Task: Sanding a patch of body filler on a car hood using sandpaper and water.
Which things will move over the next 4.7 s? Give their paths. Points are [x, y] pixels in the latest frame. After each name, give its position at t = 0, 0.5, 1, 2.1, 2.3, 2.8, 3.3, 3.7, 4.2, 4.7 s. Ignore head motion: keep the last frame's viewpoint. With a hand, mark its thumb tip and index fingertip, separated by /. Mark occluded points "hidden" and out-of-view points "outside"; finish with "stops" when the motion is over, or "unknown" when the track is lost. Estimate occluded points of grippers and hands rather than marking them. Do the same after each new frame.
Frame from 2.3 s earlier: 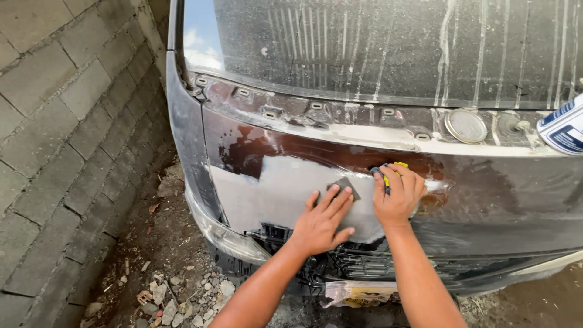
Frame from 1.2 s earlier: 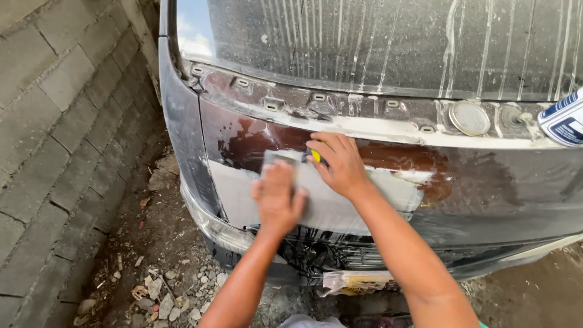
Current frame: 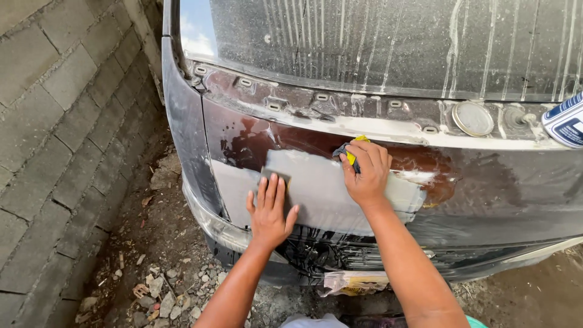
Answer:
small gray sandpaper piece: [276, 179] [273, 162] [273, 149] [352, 177] [277, 148] [272, 147] [268, 158] [287, 155] [310, 151] [354, 170]
yellow and dark gray rag: [351, 153] [350, 154] [350, 154] [366, 154] [368, 154] [367, 156] [353, 156] [241, 156] [380, 159] [381, 161]
left hand: [297, 206]/[280, 180] [299, 189]/[277, 163] [301, 177]/[277, 150] [358, 216]/[353, 181] [315, 175]/[296, 148] [307, 169]/[285, 144] [297, 180]/[273, 157] [321, 222]/[309, 196] [337, 184]/[318, 154] [365, 210]/[356, 175]
right hand: [341, 156]/[348, 147] [342, 156]/[348, 147] [341, 157]/[348, 148] [360, 153]/[366, 146] [364, 153]/[368, 145] [362, 155]/[367, 147] [344, 156]/[350, 146] [243, 159]/[250, 155] [372, 154]/[382, 152] [373, 154]/[383, 151]

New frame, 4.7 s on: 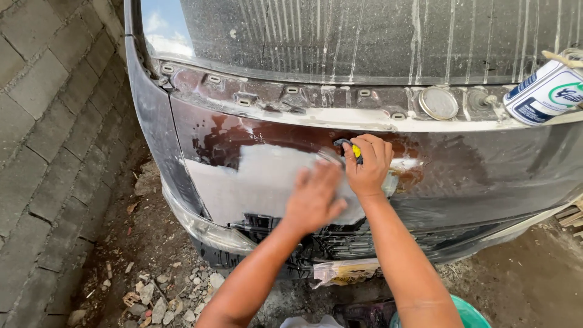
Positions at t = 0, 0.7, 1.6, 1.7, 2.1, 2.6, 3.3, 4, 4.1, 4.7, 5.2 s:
small gray sandpaper piece: [329, 161] [258, 157] [277, 162] [280, 162] [285, 161] [290, 169] [331, 169] [256, 149] [277, 148] [341, 175] [337, 167]
yellow and dark gray rag: [353, 150] [353, 152] [353, 158] [351, 159] [344, 158] [339, 162] [361, 163] stops
left hand: [342, 200]/[330, 166] [291, 180]/[271, 155] [295, 188]/[283, 163] [301, 190]/[286, 164] [308, 192]/[292, 164] [306, 198]/[293, 170] [345, 210]/[338, 177] [292, 172]/[272, 147] [310, 177]/[286, 149] [346, 206]/[335, 173] [345, 201]/[329, 168]
right hand: [344, 144]/[353, 141] [346, 147]/[354, 143] [348, 154]/[355, 150] [346, 155]/[354, 149] [343, 160]/[347, 151] [334, 168]/[337, 154] [358, 162]/[365, 152] stops

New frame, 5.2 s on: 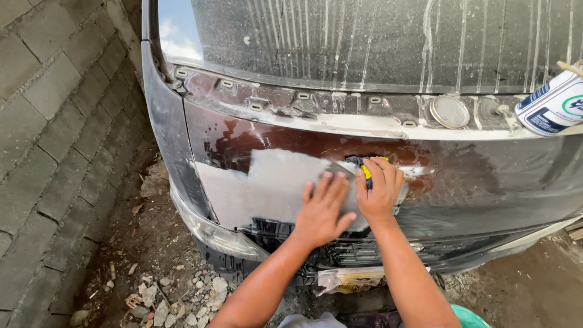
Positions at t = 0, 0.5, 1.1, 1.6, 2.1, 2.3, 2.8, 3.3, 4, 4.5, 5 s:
small gray sandpaper piece: [339, 174] [343, 177] [246, 165] [337, 169] [289, 149] [265, 150] hidden hidden [305, 144] [297, 148] [291, 156]
yellow and dark gray rag: [363, 169] [365, 169] [260, 152] [372, 156] [305, 159] [283, 159] [265, 147] [254, 146] [241, 142] [242, 147] [230, 147]
left hand: [346, 208]/[331, 174] [355, 221]/[350, 187] [278, 189]/[256, 168] [338, 199]/[330, 165] [305, 193]/[299, 161] [290, 194]/[283, 180] [263, 167]/[264, 140] [258, 154]/[246, 131] [244, 147]/[233, 131] [244, 151]/[235, 136] [225, 145]/[226, 135]
right hand: [360, 170]/[366, 160] [362, 171]/[367, 161] [260, 158]/[262, 149] [365, 151]/[371, 149] [310, 156]/[307, 140] [281, 157]/[284, 143] [287, 177]/[291, 149] [260, 195]/[272, 165] [284, 172]/[303, 143] [268, 178]/[291, 150] [244, 201]/[254, 165]

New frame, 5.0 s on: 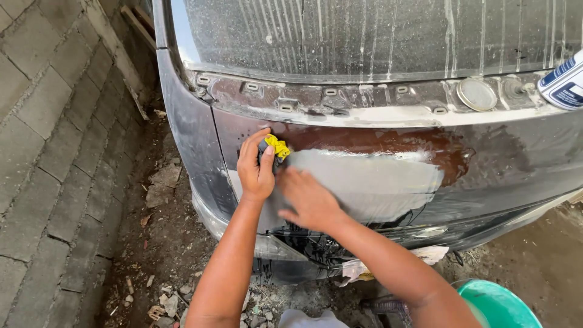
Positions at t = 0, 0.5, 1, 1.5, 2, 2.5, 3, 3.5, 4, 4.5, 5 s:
small gray sandpaper piece: [336, 151] [329, 160] [322, 168] [371, 161] [354, 174] [365, 168] [408, 145] [375, 157] [349, 178] [373, 163] [408, 133]
yellow and dark gray rag: [274, 149] [273, 147] [272, 150] [300, 147] [304, 147] [304, 148] [309, 149] [308, 148] [313, 148] [307, 150] [308, 148]
left hand: [269, 148]/[268, 137] [267, 147]/[267, 137] [270, 148]/[267, 137] [308, 154]/[291, 132] [317, 151]/[301, 132] [314, 153]/[299, 133] [319, 156]/[304, 134] [317, 154]/[303, 134] [319, 157]/[305, 135] [323, 158]/[316, 141] [326, 160]/[315, 142]
right hand: [287, 203]/[293, 165] [295, 195]/[290, 162] [319, 193]/[340, 154] [352, 207]/[354, 174] [349, 203]/[363, 170] [350, 205]/[355, 172] [374, 172]/[397, 143] [353, 192]/[371, 159] [338, 216]/[347, 179] [360, 196]/[367, 164] [369, 179]/[384, 148]

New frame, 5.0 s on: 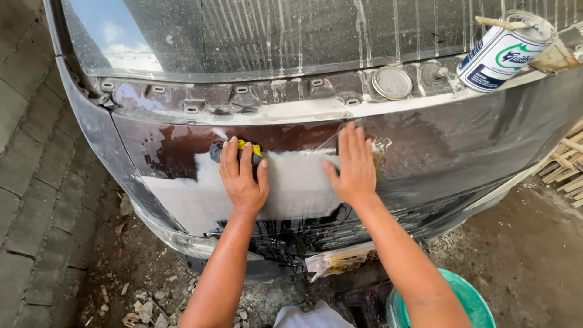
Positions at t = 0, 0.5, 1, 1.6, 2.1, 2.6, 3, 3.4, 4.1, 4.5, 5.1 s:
small gray sandpaper piece: [350, 130] [316, 145] [308, 188] [369, 159] [312, 173] [286, 180] [294, 169] [287, 177] [280, 172] [284, 163] [310, 153]
yellow and dark gray rag: [242, 151] [246, 153] [264, 150] [263, 152] [261, 153] [261, 153] [263, 154] [260, 151] [240, 152] stops
left hand: [263, 162]/[249, 145] [262, 160]/[249, 144] [280, 159]/[270, 142] [279, 161]/[271, 144] [276, 163]/[267, 146] [272, 165]/[263, 148] [274, 165]/[265, 148] [273, 162]/[262, 145] [248, 158]/[235, 143] [252, 161]/[241, 144] [253, 164]/[241, 147]
right hand: [316, 177]/[332, 146] [292, 186]/[308, 145] [302, 218]/[306, 182] [326, 190]/[351, 158] [290, 210]/[307, 174] [279, 221]/[287, 185] [289, 200]/[304, 164] [284, 209]/[289, 173] [279, 207]/[292, 170] [268, 210]/[279, 167] [294, 193]/[306, 154]

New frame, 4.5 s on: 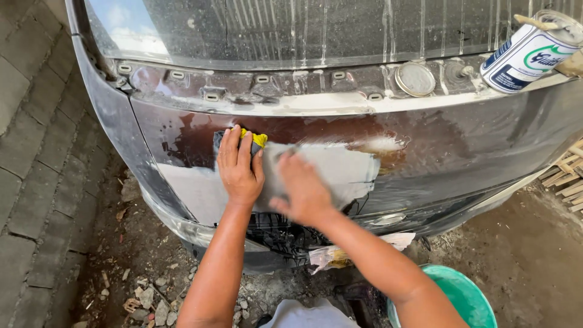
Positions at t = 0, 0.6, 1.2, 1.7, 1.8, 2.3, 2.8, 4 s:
small gray sandpaper piece: [290, 154] [316, 145] [335, 147] [289, 173] [309, 163] [356, 150] [370, 152] [305, 156]
right hand: [272, 201]/[284, 158] [298, 185]/[312, 146] [311, 176]/[339, 145] [282, 202]/[298, 164] [294, 199]/[307, 163] [320, 187]/[336, 155] [341, 178]/[364, 152] [277, 191]/[301, 158]

